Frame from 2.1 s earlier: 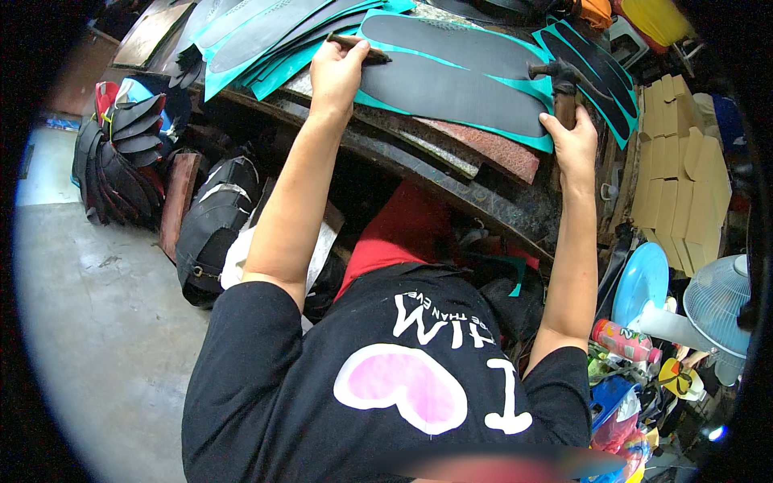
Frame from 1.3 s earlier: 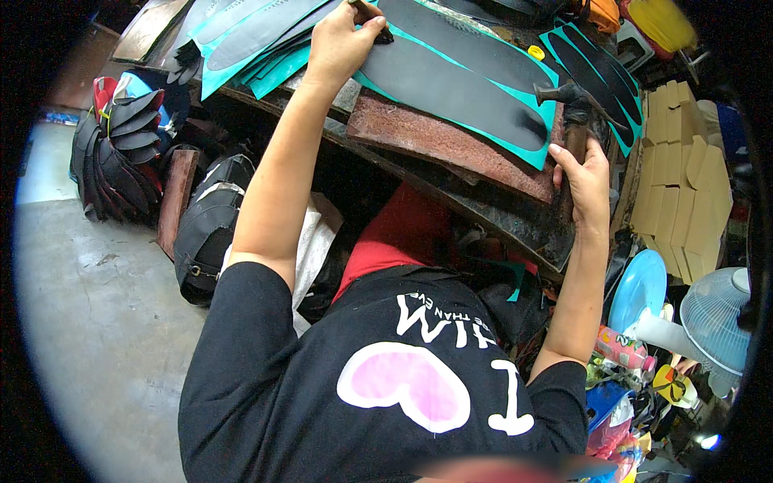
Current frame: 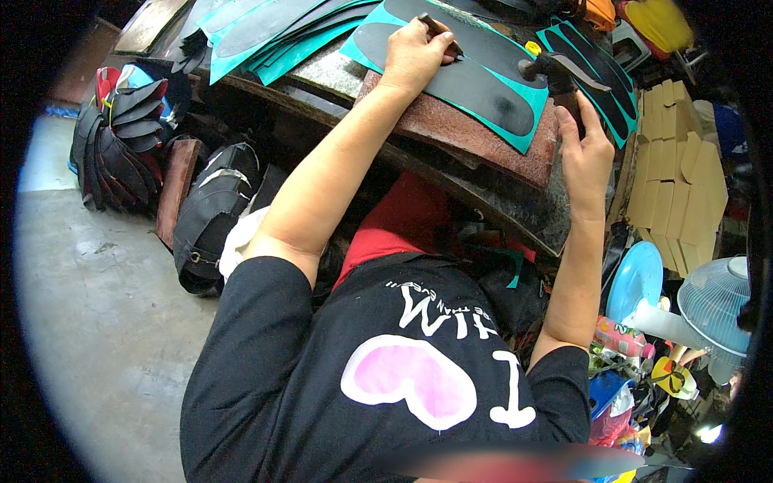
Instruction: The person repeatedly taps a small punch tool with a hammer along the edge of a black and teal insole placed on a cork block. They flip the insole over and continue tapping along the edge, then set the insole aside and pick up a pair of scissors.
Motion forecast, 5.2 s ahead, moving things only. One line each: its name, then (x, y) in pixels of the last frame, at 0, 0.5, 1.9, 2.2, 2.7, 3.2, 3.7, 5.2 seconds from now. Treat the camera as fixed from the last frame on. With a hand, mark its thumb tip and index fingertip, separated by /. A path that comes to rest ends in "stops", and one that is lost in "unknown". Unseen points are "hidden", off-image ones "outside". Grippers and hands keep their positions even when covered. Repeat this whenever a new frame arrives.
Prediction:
small metal punch tool: (441, 35) (450, 37) (478, 52) (480, 52) outside (448, 36) (477, 47) (433, 33)
claw hammer with wooden handle: (562, 87) (551, 86) (657, 99) (566, 106) (557, 124) stops
left hand: (452, 34)/(449, 34) (466, 40)/(459, 36) (488, 57)/(479, 52) (488, 53)/(482, 48) outside (459, 40)/(453, 34) (486, 54)/(482, 49) (444, 34)/(442, 34)
right hand: (560, 110)/(572, 96) (545, 103)/(561, 85) (638, 135)/(655, 106) (564, 126)/(576, 109) (557, 139)/(569, 125) stops

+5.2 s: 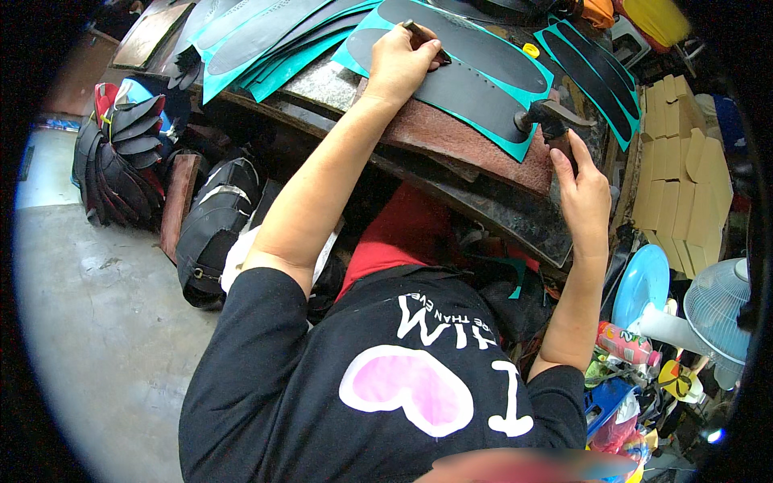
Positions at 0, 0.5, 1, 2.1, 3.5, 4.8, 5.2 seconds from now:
small metal punch tool: (426, 40) (466, 41) (447, 42) (463, 51) (431, 39) (453, 48) (488, 59)
claw hammer with wooden handle: (553, 129) (594, 48) (614, 71) (624, 84) (568, 103) (587, 80) (558, 92)
left hand: (437, 41)/(435, 41) (470, 54)/(460, 43) (457, 46)/(449, 41) (470, 54)/(463, 50) (443, 41)/(440, 40) (461, 46)/(457, 46) (483, 61)/(478, 53)
right hand: (556, 150)/(568, 133) (573, 69)/(594, 36) (607, 100)/(624, 70) (617, 117)/(631, 93) (570, 126)/(581, 110) (586, 107)/(599, 90) (558, 107)/(574, 88)

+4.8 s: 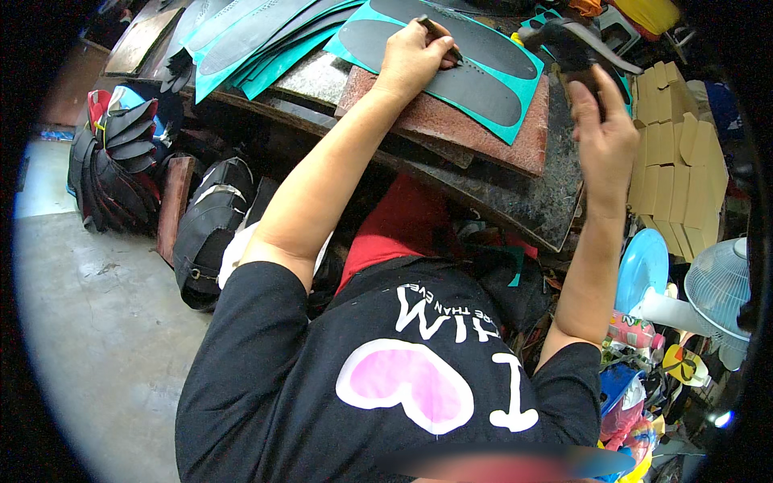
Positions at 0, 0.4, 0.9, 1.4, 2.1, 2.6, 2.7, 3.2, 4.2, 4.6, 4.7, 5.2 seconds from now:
small metal punch tool: (441, 39) (476, 49) (490, 57) (424, 34) (437, 37) (438, 36) (445, 41) (421, 23) (444, 39) (428, 28) (431, 30) (483, 46)
claw hammer with wooden handle: (575, 63) (547, 75) (579, 68) (557, 81) (578, 67) (557, 74) (576, 67) (554, 89) (610, 56) (551, 90) (557, 92) (557, 60)
left hand: (449, 37)/(445, 37) (471, 50)/(466, 42) (483, 66)/(477, 57) (435, 34)/(431, 33) (446, 36)/(440, 35) (455, 41)/(451, 39) (456, 41)/(450, 40) (443, 23)/(438, 23) (455, 43)/(445, 37) (445, 29)/(440, 28) (442, 31)/(438, 32) (472, 59)/(466, 45)
right hand: (575, 89)/(587, 73) (547, 90)/(563, 71) (572, 99)/(593, 72) (559, 99)/(569, 85) (579, 91)/(590, 75) (556, 93)/(569, 76) (577, 93)/(587, 76) (552, 107)/(565, 91) (604, 96)/(618, 75) (547, 108)/(562, 93) (555, 110)/(568, 98) (545, 88)/(562, 64)

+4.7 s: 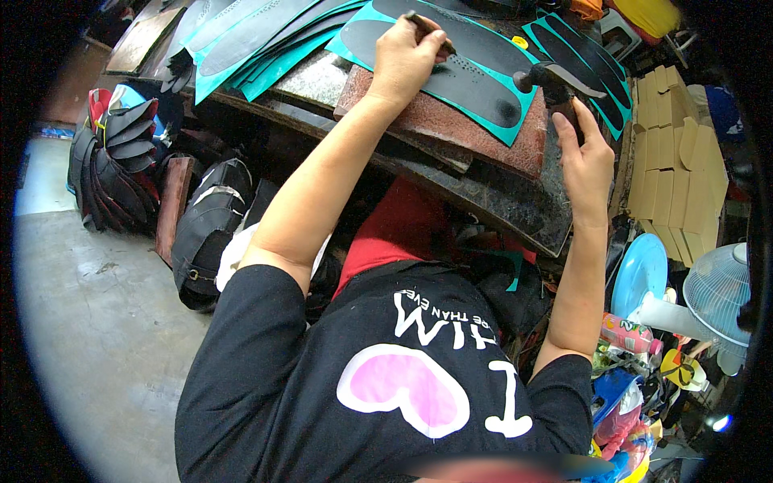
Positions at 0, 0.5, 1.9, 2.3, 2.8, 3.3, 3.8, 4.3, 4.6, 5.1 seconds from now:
small metal punch tool: (431, 33) (483, 49) (80, 158) (154, 57) outside (406, 11) (397, 20) (292, 17) (360, 57) (347, 47)
claw hammer with wooden handle: (557, 97) (557, 65) (589, 160) stops
teal sheet with two black insoles: (442, 63) (442, 63) (252, 156) outside stops
teal sheet with two black insoles: (582, 65) (582, 65) (582, 65) (582, 65) (582, 65) (584, 59) (578, 39) (465, 91) (452, 105) (444, 103)
left hand: (443, 35)/(439, 35) (472, 62)/(466, 49) (71, 167)/(85, 145) (147, 54)/(157, 47) outside (409, 8)/(408, 6) (405, 17)/(402, 16) (300, 9)/(298, 9) (363, 50)/(364, 48) (356, 42)/(355, 40)
right hand: (555, 115)/(568, 102) (545, 92)/(563, 68) (355, 211)/(312, 197) outside (444, 95)/(441, 62) (581, 91)/(598, 76) (595, 77)/(595, 65) (482, 162)/(471, 141) (525, 115)/(535, 89) (518, 97)/(526, 70)

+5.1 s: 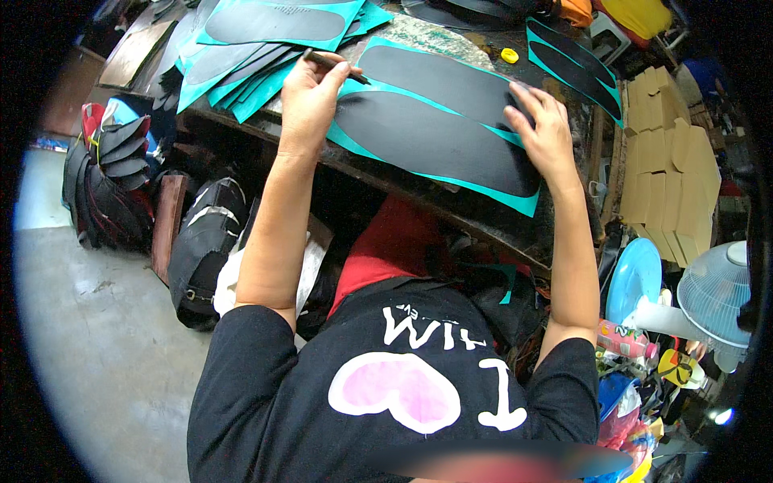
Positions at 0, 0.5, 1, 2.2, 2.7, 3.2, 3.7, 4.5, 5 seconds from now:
small metal punch tool: (337, 66) (513, 35) (509, 47) (513, 52) (453, 41) (372, 39) (377, 20) (403, 35) (405, 33)
claw hammer with wooden handle: (579, 177) (579, 177) (579, 177) (579, 177) (579, 177) (579, 177) (579, 177) (585, 117) (510, 65)
small yellow cap: (510, 54) (510, 54) (505, 69) (512, 70) stops
left hand: (346, 62)/(344, 59) (516, 45)/(514, 38) (509, 52)/(507, 45) (514, 59)/(507, 51) outside (378, 35)/(375, 32) (385, 19)/(383, 17) (417, 35)/(409, 32) (418, 30)/(414, 29)
right hand: (508, 111)/(516, 83) (539, 128)/(547, 108) (578, 167)/(582, 150) (507, 73)/(512, 62) (506, 74)/(515, 58) (508, 113)/(524, 91) (512, 110)/(525, 91) (585, 132)/(589, 122) (509, 72)/(521, 59)

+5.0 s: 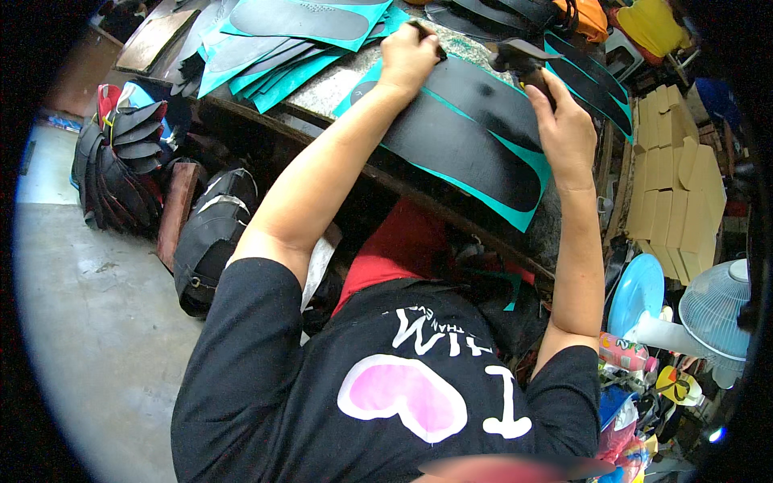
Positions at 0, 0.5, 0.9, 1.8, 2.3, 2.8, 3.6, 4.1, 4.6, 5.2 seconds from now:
small metal punch tool: (428, 39) (471, 42) (431, 35) (460, 48) (467, 52) (475, 55) (453, 17) (431, 34) (421, 32) (453, 39)
claw hammer with wooden handle: (531, 75) (520, 60) (595, 48) (631, 82) (622, 91) (622, 97) (582, 140) (566, 145) (560, 141) (596, 50)
left hand: (441, 36)/(437, 35) (466, 50)/(460, 42) (443, 34)/(444, 34) (469, 50)/(463, 48) (475, 53)/(470, 51) (485, 55)/(480, 51) (462, 20)/(460, 21) (439, 34)/(439, 32) (433, 30)/(430, 29) (456, 47)/(450, 41)
right hand: (528, 83)/(539, 71) (534, 69)/(548, 49) (580, 65)/(589, 43) (605, 91)/(618, 68) (603, 98)/(615, 78) (604, 105)/(615, 87) (579, 149)/(584, 140) (570, 159)/(559, 156) (559, 161)/(564, 151) (595, 91)/(602, 62)

